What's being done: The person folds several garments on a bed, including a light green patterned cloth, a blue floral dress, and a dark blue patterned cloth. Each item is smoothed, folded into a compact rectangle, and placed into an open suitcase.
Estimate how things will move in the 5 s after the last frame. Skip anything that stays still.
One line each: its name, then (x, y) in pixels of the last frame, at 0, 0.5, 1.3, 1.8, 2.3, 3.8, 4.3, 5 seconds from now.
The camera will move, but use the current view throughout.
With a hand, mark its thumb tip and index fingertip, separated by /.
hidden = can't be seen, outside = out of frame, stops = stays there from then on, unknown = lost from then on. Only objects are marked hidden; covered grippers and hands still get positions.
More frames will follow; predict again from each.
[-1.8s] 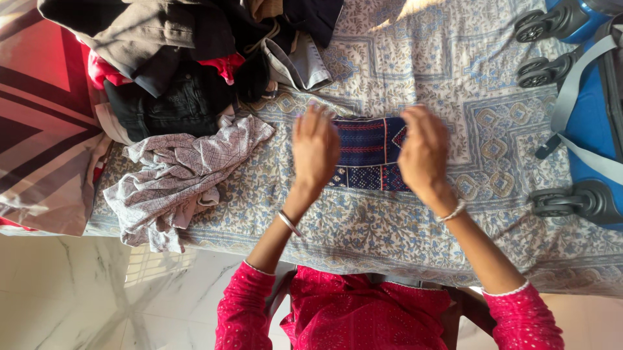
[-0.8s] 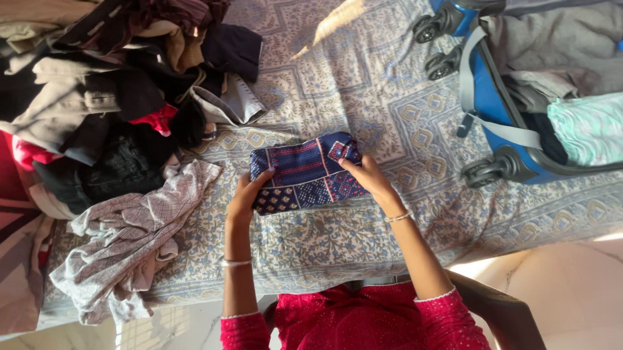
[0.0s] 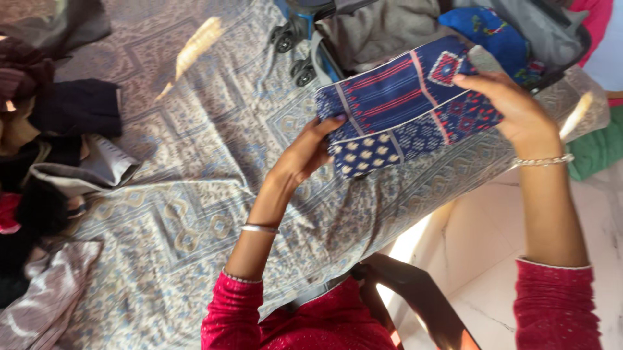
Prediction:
dark blue patterned cloth: (409, 107) (509, 19) (503, 33) (493, 45) (448, 42) hidden hidden hidden
maroon striped garment: (21, 74) (21, 74) (21, 74) (21, 74) (21, 74) (21, 74) outside (113, 90)
left hand: (341, 117)/(353, 114) outside (467, 10)/outside (488, 42)/(489, 23) (439, 57)/(437, 40) (76, 245)/(40, 238) (89, 241)/(58, 233) (148, 192)/(119, 186)
right hand: (459, 81)/(450, 80) (564, 26)/(561, 31) (527, 53)/(559, 31) (480, 72)/(502, 45) (449, 70)/(465, 44) (80, 235)/(59, 229) outside (155, 150)/(160, 152)

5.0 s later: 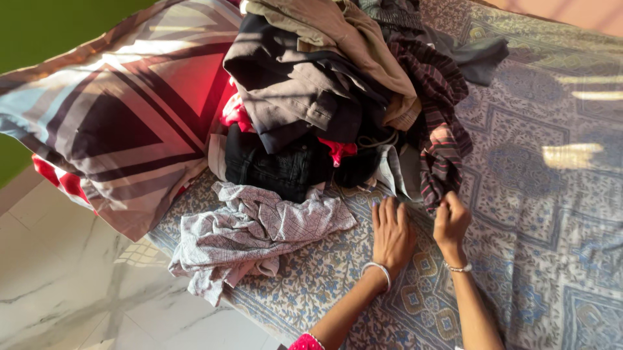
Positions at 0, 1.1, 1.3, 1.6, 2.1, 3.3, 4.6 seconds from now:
maroon striped garment: (440, 117) (471, 226) (485, 228) (486, 229) (465, 233) (500, 250) (523, 244)
left hand: (411, 224)/(402, 201) (469, 253)/(489, 235) (444, 227)/(454, 209) (438, 217)/(446, 210) (389, 183)/(401, 185) (426, 214)/(423, 203) (407, 188)/(401, 159)
right hand: (444, 200)/(442, 204) (536, 252)/(540, 222) (490, 240)/(516, 221) (488, 223)/(498, 221) (450, 256)/(453, 246) (577, 250)/(583, 231) outside

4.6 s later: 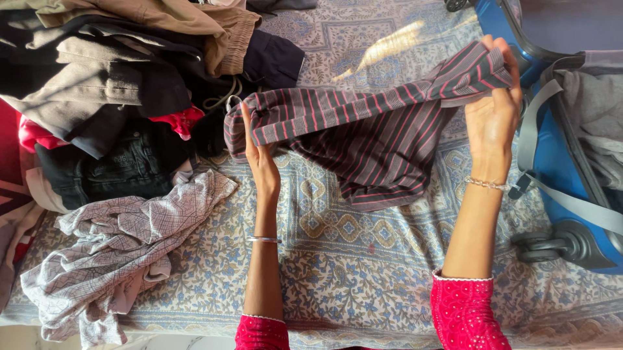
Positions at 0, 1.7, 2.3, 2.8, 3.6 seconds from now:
maroon striped garment: (375, 131) (394, 66) (358, 165) (364, 168) (369, 212)
left hand: (258, 131)/(244, 106) outside (264, 225)/(260, 212) (268, 234)/(264, 214) (265, 265)/(280, 230)
right hand: (493, 71)/(501, 43) outside (488, 227)/(480, 229) (475, 242)/(483, 231) (545, 212)/(540, 214)

